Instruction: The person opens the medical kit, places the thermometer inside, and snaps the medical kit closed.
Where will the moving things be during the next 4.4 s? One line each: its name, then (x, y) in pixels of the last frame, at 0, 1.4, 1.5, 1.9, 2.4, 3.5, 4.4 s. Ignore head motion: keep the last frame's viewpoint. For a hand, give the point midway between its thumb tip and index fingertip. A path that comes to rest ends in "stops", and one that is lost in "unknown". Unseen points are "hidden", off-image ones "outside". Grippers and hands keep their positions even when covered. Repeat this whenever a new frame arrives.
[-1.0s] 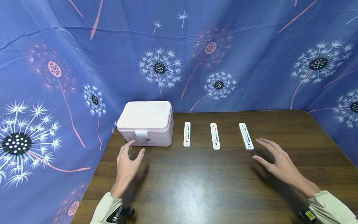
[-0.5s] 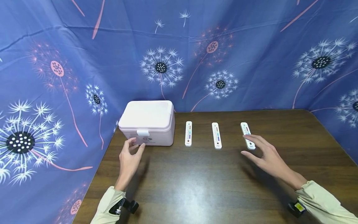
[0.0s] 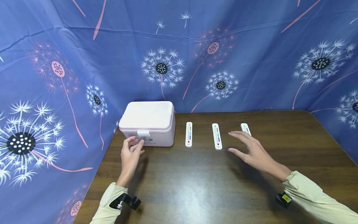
right hand: (233, 143) (197, 136) (195, 135) (186, 132) (178, 128) (167, 127) (167, 127)

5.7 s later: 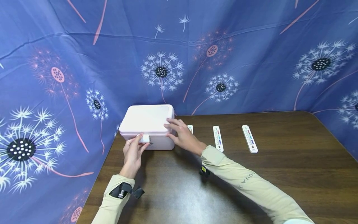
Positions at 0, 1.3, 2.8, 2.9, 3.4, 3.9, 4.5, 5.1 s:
left hand: (142, 137) (140, 138) (144, 145) (144, 145) (142, 144) (133, 142) (126, 137) (127, 132)

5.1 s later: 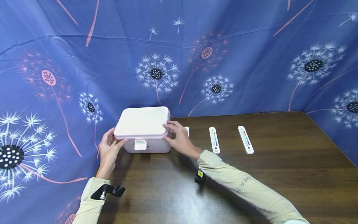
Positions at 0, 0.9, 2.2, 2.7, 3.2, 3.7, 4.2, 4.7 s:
left hand: (121, 135) (121, 134) (120, 133) (119, 131) (118, 129) (117, 126) (117, 125) (116, 123)
right hand: (165, 132) (165, 131) (164, 129) (163, 129) (163, 127) (163, 125) (163, 123) (162, 121)

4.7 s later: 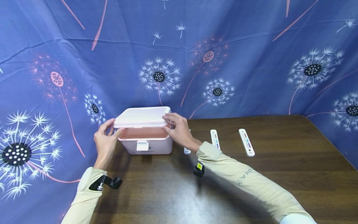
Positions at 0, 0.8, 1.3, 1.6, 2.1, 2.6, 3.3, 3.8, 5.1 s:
left hand: (120, 124) (119, 121) (119, 119) (119, 117) (119, 115) (118, 111) (119, 107) (119, 104) (120, 98)
right hand: (165, 122) (164, 120) (164, 118) (164, 117) (164, 114) (164, 110) (163, 107) (163, 104) (163, 96)

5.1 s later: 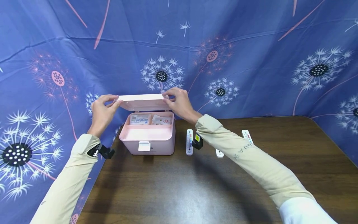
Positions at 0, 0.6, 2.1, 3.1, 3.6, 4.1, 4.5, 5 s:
left hand: (121, 98) (122, 94) (121, 86) (121, 88) (120, 88) (121, 87) (121, 89) (125, 92)
right hand: (165, 96) (166, 93) (170, 85) (171, 86) (172, 86) (172, 87) (172, 88) (171, 96)

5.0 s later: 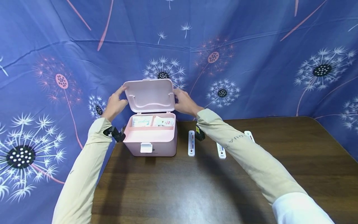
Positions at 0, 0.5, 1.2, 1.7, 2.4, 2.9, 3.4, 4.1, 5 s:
left hand: (127, 93) (128, 100) (126, 111) (126, 117) (128, 125) (129, 130) (130, 134) stops
right hand: (173, 98) (177, 100) (180, 105) (183, 108) (184, 115) (184, 118) (186, 122) (190, 128) (195, 138)

